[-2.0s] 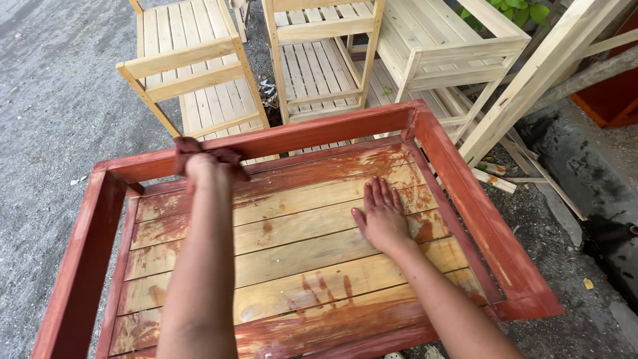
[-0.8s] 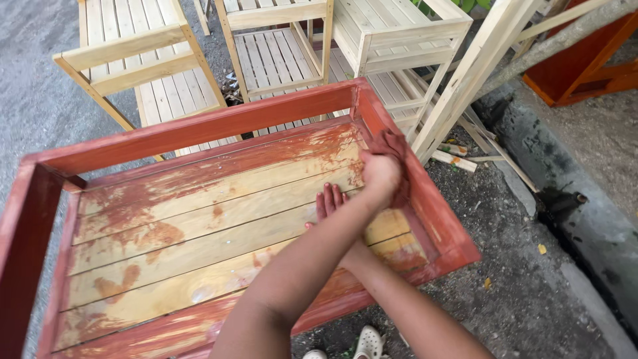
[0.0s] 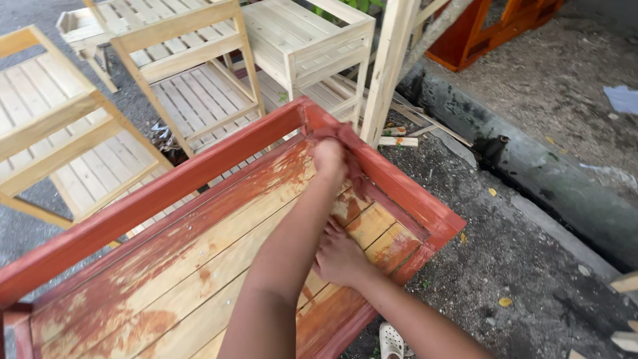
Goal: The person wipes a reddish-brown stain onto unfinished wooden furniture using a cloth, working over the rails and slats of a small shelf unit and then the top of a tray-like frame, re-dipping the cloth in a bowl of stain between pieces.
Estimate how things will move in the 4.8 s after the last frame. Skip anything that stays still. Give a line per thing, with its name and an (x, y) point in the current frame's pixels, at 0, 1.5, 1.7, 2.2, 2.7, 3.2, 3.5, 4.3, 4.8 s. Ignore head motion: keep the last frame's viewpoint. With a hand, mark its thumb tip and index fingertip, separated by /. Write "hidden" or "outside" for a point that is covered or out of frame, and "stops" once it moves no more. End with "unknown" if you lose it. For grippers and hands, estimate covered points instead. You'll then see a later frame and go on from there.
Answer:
reddish-brown stained cloth: (339, 148) (433, 219) (439, 260) (327, 222) (287, 203) (246, 175) (271, 142) (268, 172) (168, 237)
left hand: (335, 124)/(339, 127) (433, 205)/(411, 199) (433, 229)/(421, 223) (319, 202)/(319, 187) (273, 184)/(266, 163) (237, 169)/(223, 138) (266, 145)/(257, 112) (292, 172)/(287, 153) (183, 239)/(177, 217)
right hand: (308, 257)/(310, 228) (380, 340)/(373, 296) (381, 336)/(376, 307) (384, 327)/(375, 298) (367, 282)/(363, 267) (316, 227)/(316, 213) (313, 195)/(314, 178) (297, 192)/(296, 169) (297, 190)/(300, 170)

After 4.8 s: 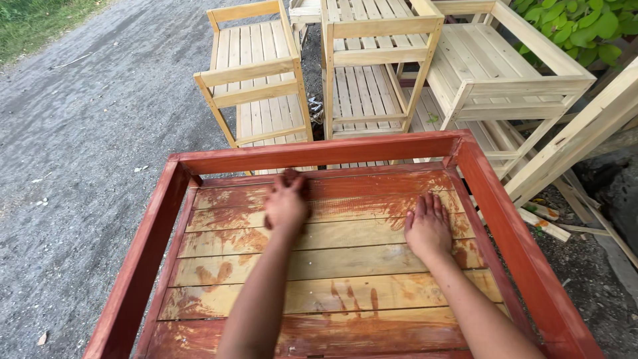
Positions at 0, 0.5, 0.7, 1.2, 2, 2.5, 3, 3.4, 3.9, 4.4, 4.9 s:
reddish-brown stained cloth: (290, 191) (284, 193) (357, 191) (274, 193) (379, 188) (228, 200) (215, 210) (212, 209) (213, 225) (205, 232) (201, 245)
left hand: (299, 199)/(303, 179) (289, 187)/(282, 176) (371, 189)/(364, 174) (282, 191)/(279, 186) (392, 191)/(390, 175) (235, 191)/(234, 189) (219, 195)/(213, 199) (212, 185)/(208, 198) (217, 204)/(212, 206) (211, 220)/(205, 214) (212, 238)/(210, 237)
right hand: (410, 212)/(423, 195) (391, 214)/(408, 191) (393, 218)/(409, 193) (392, 220)/(407, 194) (399, 221)/(410, 196) (406, 221)/(419, 194) (407, 218)/(419, 192) (334, 237)/(348, 203) (274, 256)/(288, 213) stops

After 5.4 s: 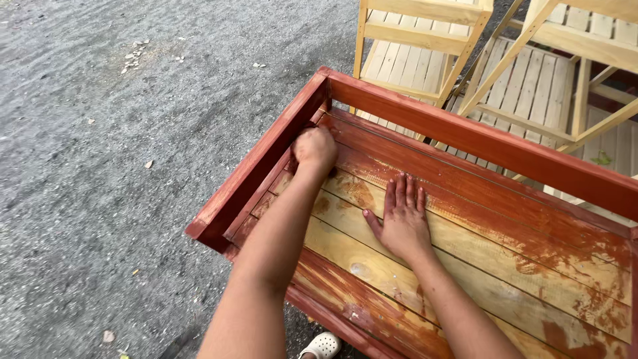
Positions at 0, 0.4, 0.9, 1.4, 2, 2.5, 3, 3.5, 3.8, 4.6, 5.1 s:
reddish-brown stained cloth: (309, 150) (312, 158) (331, 140) (296, 191) (314, 154) (288, 181) (302, 158) (269, 205) (245, 231) (264, 214) (351, 162)
left hand: (323, 135)/(320, 138) (322, 140)/(318, 145) (340, 129)/(337, 130) (307, 185)/(307, 178) (331, 142)/(332, 128) (301, 180)/(291, 164) (315, 143)/(309, 133) (284, 202)/(281, 194) (261, 231)/(254, 215) (276, 210)/(273, 193) (385, 132)/(380, 130)
right hand: (365, 210)/(395, 178) (367, 212)/(395, 181) (372, 211)/(399, 177) (375, 208)/(401, 176) (366, 200)/(392, 174) (366, 197)/(389, 169) (364, 197)/(385, 171) (367, 196)/(385, 168) (364, 197)/(382, 168) (364, 199)/(381, 171) (372, 202)/(387, 173)

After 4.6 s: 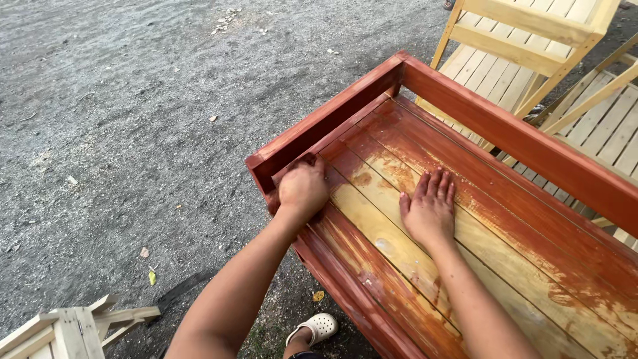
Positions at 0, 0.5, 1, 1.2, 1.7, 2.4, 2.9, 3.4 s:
reddish-brown stained cloth: (307, 179) (403, 156) (348, 179) (348, 176) (402, 130) (407, 126) (446, 170) (518, 221)
left hand: (320, 179)/(321, 163) (446, 134)/(441, 131) (363, 176)/(367, 163) (364, 201)/(367, 162) (421, 127)/(427, 110) (422, 119)/(408, 109) (493, 171)/(482, 159) (555, 224)/(564, 205)
right hand: (405, 194)/(431, 172) (413, 199)/(437, 175) (417, 196)/(440, 176) (418, 198)/(439, 177) (485, 247)/(514, 229) (556, 308)/(605, 306) (551, 305)/(596, 302) (550, 305)/(596, 301)

